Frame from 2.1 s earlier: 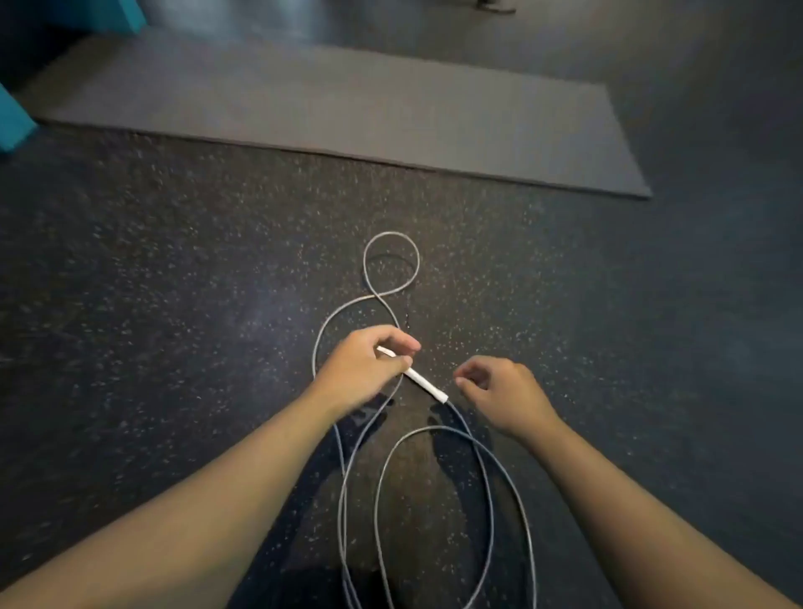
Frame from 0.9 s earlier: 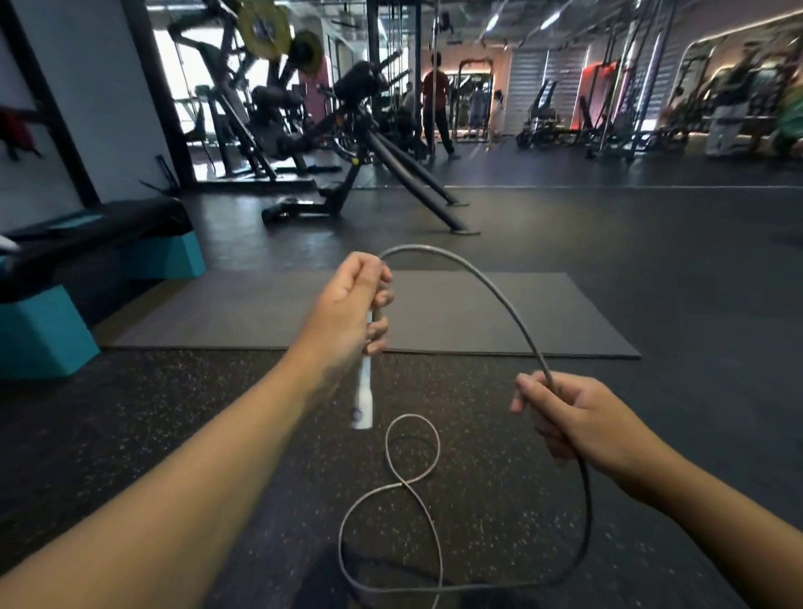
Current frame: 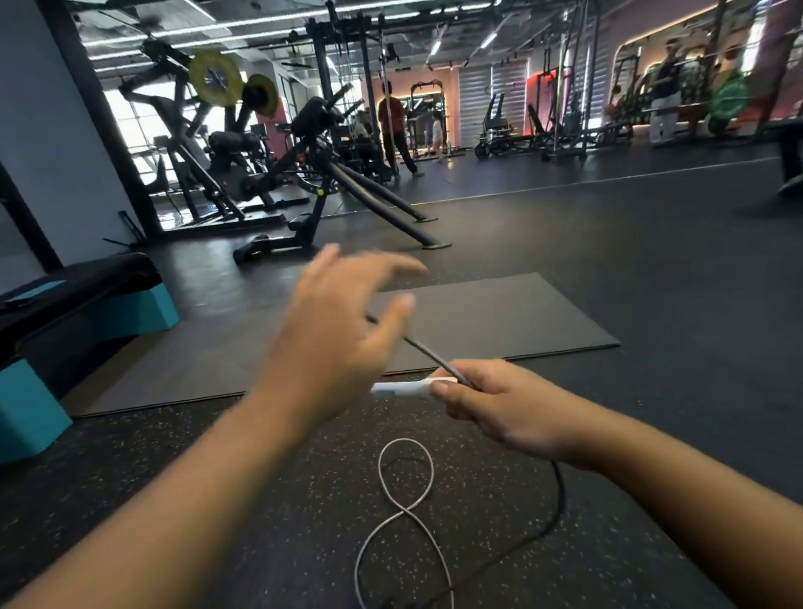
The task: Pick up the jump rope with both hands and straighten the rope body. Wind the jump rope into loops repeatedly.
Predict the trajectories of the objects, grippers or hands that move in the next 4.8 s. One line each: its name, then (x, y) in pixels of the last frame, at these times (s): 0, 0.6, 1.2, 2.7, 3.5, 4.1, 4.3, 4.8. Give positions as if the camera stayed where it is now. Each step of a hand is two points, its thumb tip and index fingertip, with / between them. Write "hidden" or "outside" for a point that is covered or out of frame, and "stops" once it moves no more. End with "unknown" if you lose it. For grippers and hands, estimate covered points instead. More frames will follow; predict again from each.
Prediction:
gray jump rope with white handle: (412, 388) (431, 428) (423, 326) (431, 271) (443, 303) (465, 354) (458, 361) (425, 267)
left hand: (420, 313)/(423, 297) (471, 328)/(463, 363) (338, 260)/(380, 276) (349, 166)/(389, 192) (380, 235)/(362, 173) (508, 261)/(498, 271) (500, 266)/(500, 273) (407, 145)/(416, 166)
right hand: (431, 381)/(441, 405) (470, 359)/(462, 336) (458, 350)/(456, 383) (441, 304)/(412, 314) (482, 277)/(490, 303) (478, 293)/(497, 253) (473, 299)/(489, 254) (539, 266)/(519, 301)

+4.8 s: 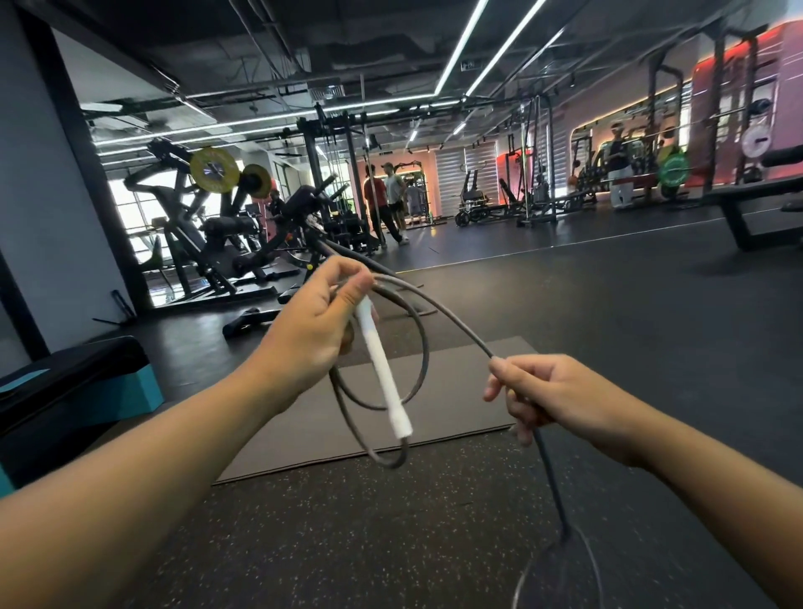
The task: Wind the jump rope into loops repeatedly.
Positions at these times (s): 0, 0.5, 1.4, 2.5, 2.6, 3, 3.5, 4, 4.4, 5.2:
gray jump rope with white handle: (389, 370) (404, 338) (414, 422) (412, 308) (410, 308) (417, 333) (411, 352) (418, 422) (424, 425) (411, 336)
left hand: (368, 271)/(377, 285) (335, 281)/(340, 284) (484, 336)/(447, 377) (321, 240)/(351, 271) (323, 242)/(351, 275) (323, 281)/(353, 304) (357, 341)/(367, 347) (478, 365)/(452, 351) (463, 361)/(453, 365) (338, 246)/(352, 274)
right hand: (488, 365)/(478, 394) (453, 344)/(425, 374) (427, 369)/(430, 353) (440, 373)/(411, 406) (443, 363)/(407, 390) (448, 371)/(414, 347) (452, 339)/(447, 363) (444, 393)/(453, 368) (441, 387)/(446, 336) (486, 319)/(445, 354)

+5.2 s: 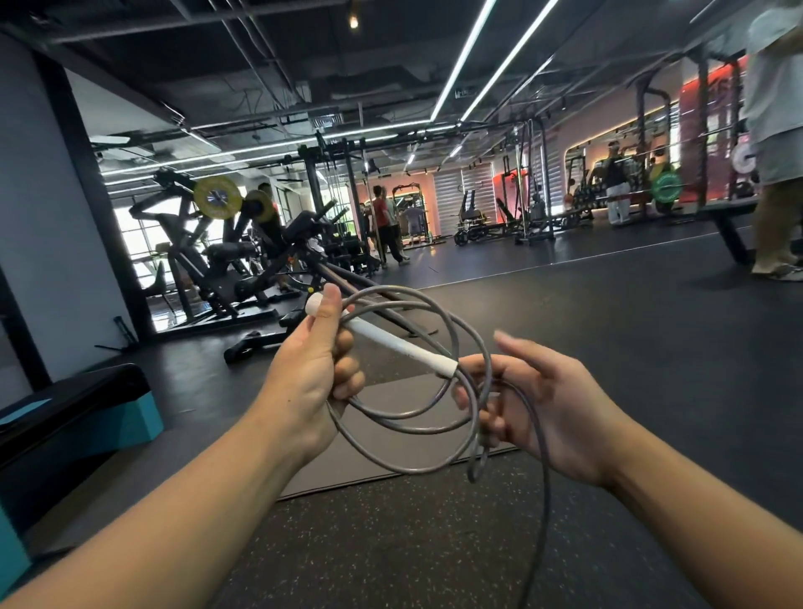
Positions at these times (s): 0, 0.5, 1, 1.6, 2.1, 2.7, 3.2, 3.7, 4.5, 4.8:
gray jump rope with white handle: (404, 370) (422, 374) (418, 418) (426, 458) (359, 387) (388, 316) (400, 328) (416, 336) (425, 458) (409, 429)
left hand: (333, 285)/(347, 310) (375, 340)/(358, 348) (472, 380)/(459, 336) (457, 378)/(443, 396) (351, 311)/(343, 342) (327, 279)/(344, 296) (341, 336)/(374, 346) (383, 364)/(385, 371) (410, 406)/(420, 380) (400, 416)/(363, 418)
right hand: (476, 353)/(438, 387) (459, 355)/(443, 395) (442, 373)/(456, 403) (446, 398)/(457, 408) (520, 360)/(495, 365) (406, 431)/(387, 411) (428, 381)/(420, 355) (438, 349)/(431, 372) (417, 429)/(432, 430) (425, 393)/(446, 398)

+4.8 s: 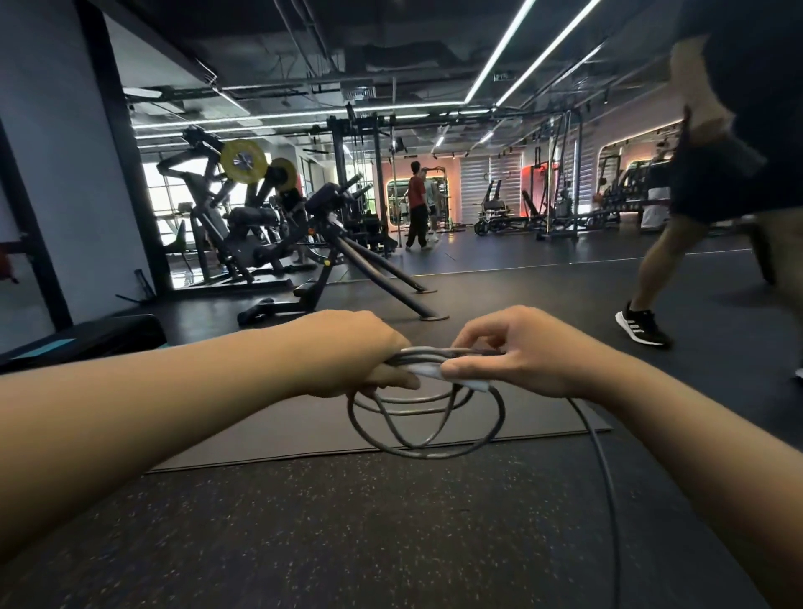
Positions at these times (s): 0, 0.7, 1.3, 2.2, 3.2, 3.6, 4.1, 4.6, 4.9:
gray jump rope with white handle: (427, 396) (408, 299) (406, 274) (408, 294) (406, 390) (404, 399) (394, 322) (418, 278) (416, 312)
left hand: (418, 383)/(382, 380) (392, 292)/(390, 320) (392, 278)/(406, 313) (397, 296)/(420, 314) (443, 380)/(435, 363) (448, 380)/(429, 364) (395, 277)/(398, 282) (420, 257)/(418, 246) (404, 314)/(344, 261)
right hand: (448, 362)/(465, 371) (464, 305)/(431, 329) (419, 313)/(409, 328) (404, 328)/(411, 332) (442, 354)/(441, 335) (418, 344)/(434, 301) (512, 276)/(500, 312) (448, 290)/(439, 314) (455, 298)/(456, 336)

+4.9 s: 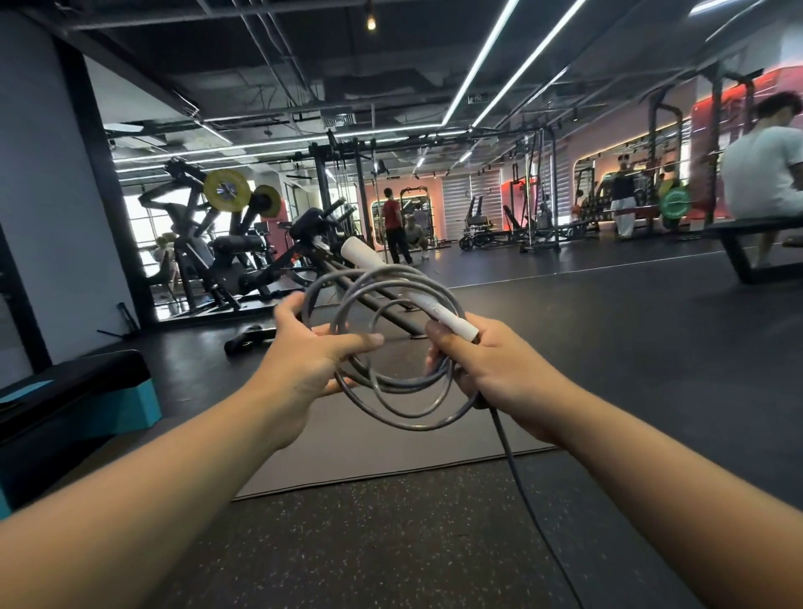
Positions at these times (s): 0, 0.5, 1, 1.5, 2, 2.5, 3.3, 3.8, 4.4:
gray jump rope with white handle: (395, 339) (397, 411) (374, 382) (412, 279) (415, 296) (399, 407) (405, 422) (429, 330) (431, 366)
left hand: (383, 342)/(323, 291) (443, 393)/(432, 372) (385, 298)/(356, 349) (364, 250)/(379, 283) (409, 294)/(379, 297) (451, 414)/(494, 306) (453, 375)/(449, 374) (407, 264)/(413, 267) (402, 343)/(326, 275)
right hand: (432, 324)/(437, 361) (420, 362)/(422, 371) (512, 342)/(538, 379) (413, 348)/(405, 347) (446, 319)/(452, 325) (436, 383)/(431, 366) (475, 332)/(474, 340) (452, 336)/(429, 360) (451, 342)/(457, 389)

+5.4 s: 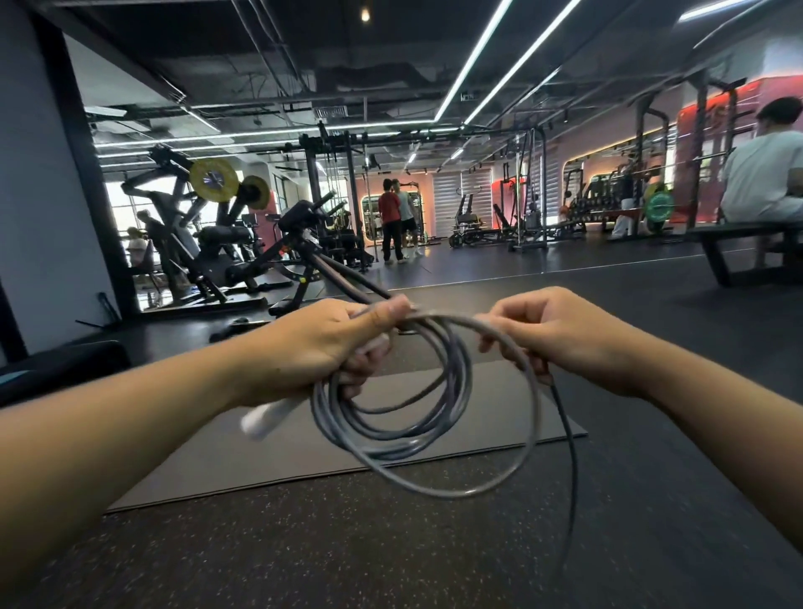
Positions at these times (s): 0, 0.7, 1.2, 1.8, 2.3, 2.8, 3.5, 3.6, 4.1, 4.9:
gray jump rope with white handle: (408, 396) (411, 270) (388, 318) (375, 443) (352, 434) (406, 360) (413, 382) (417, 390) (424, 434) (400, 300)
left hand: (406, 298)/(370, 357) (372, 256)/(381, 288) (385, 285)/(325, 244) (429, 435)/(438, 381) (401, 422)/(400, 399) (408, 304)/(396, 308) (416, 339)/(316, 299) (406, 351)/(281, 243) (441, 396)/(419, 401) (349, 268)/(360, 302)
right hand: (478, 319)/(496, 356) (415, 305)/(398, 316) (429, 345)/(432, 355) (419, 397)/(438, 392) (441, 337)/(469, 376) (415, 329)/(417, 345) (415, 359)/(422, 372) (415, 363)/(425, 375) (418, 391)/(424, 365) (534, 306)/(399, 325)

